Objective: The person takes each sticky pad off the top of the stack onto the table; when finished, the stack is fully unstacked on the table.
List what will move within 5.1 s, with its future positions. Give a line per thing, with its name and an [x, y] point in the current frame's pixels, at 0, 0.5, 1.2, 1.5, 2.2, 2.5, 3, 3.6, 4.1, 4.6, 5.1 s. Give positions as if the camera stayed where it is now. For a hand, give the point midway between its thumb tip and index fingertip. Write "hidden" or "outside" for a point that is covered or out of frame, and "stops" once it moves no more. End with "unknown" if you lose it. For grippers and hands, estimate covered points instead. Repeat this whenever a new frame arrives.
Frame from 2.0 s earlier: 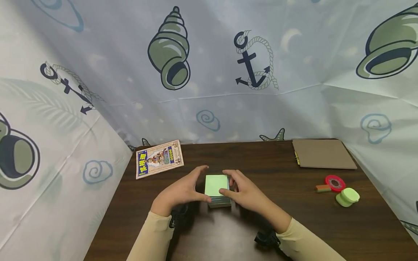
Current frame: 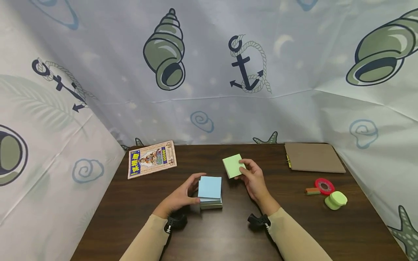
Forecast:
green sticky pad: [233, 166] [227, 157] [220, 160] stops
blue sticky pad: [210, 187] [210, 187] [210, 187] [210, 187] [210, 187] [210, 187] [210, 187] [212, 185] [215, 180] [220, 169] [234, 154]
right hand: [233, 165] [225, 157] [219, 162] [219, 163] [218, 161] [212, 173] [208, 188] [211, 186] [212, 177] [218, 163] [232, 149]

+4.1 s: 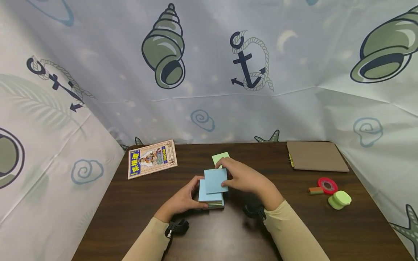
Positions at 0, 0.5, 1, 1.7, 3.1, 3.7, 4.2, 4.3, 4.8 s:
blue sticky pad: [216, 181] [222, 169] [235, 153] [242, 159] [236, 160] stops
right hand: [214, 177] [219, 163] [234, 149] [241, 155] [241, 159] [221, 179] [214, 187] stops

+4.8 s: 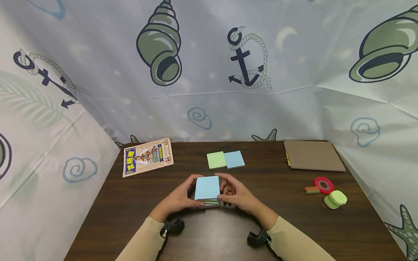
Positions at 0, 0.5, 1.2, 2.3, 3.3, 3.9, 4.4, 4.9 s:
blue sticky pad: [207, 187] [216, 183] [223, 177] [253, 159] [246, 161] stops
right hand: [211, 185] [218, 180] [225, 170] [251, 159] [241, 164] [246, 161] [243, 159] [226, 171]

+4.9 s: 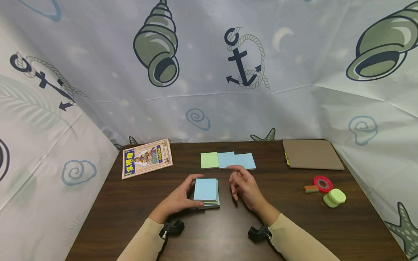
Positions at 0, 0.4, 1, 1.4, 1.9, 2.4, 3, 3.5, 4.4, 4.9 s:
blue sticky pad: [205, 188] [205, 188] [205, 189] [206, 190] [214, 185] [228, 176] [255, 165] [269, 159] [264, 158] [264, 159]
right hand: [225, 171] [213, 181] [208, 188] [208, 189] [215, 183] [230, 170] [255, 159] [268, 156] [260, 159] [260, 158]

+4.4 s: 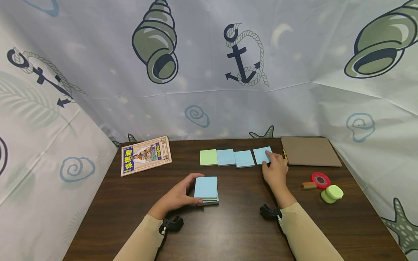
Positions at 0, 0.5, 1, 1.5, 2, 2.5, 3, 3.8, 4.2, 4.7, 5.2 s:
blue sticky pad: [206, 187] [206, 187] [206, 187] [206, 187] [206, 187] [206, 187] [205, 186] [207, 186] [213, 182] [226, 174] [229, 175]
right hand: [259, 156] [258, 155] [262, 153] [257, 152] [243, 157] [219, 171] [208, 184] [209, 184] [214, 178] [225, 172] [229, 171]

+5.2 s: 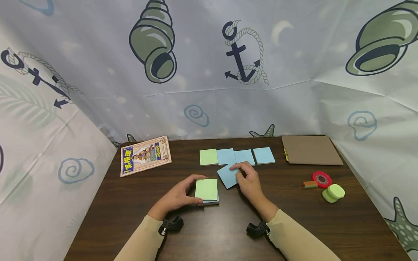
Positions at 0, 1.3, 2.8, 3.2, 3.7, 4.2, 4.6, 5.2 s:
green sticky pad: [206, 189] [206, 189] [206, 189] [207, 189] [209, 189] [218, 184] [243, 176] [253, 175]
right hand: [229, 170] [223, 174] [208, 186] [208, 188] [209, 188] [220, 179] [242, 172] [251, 170]

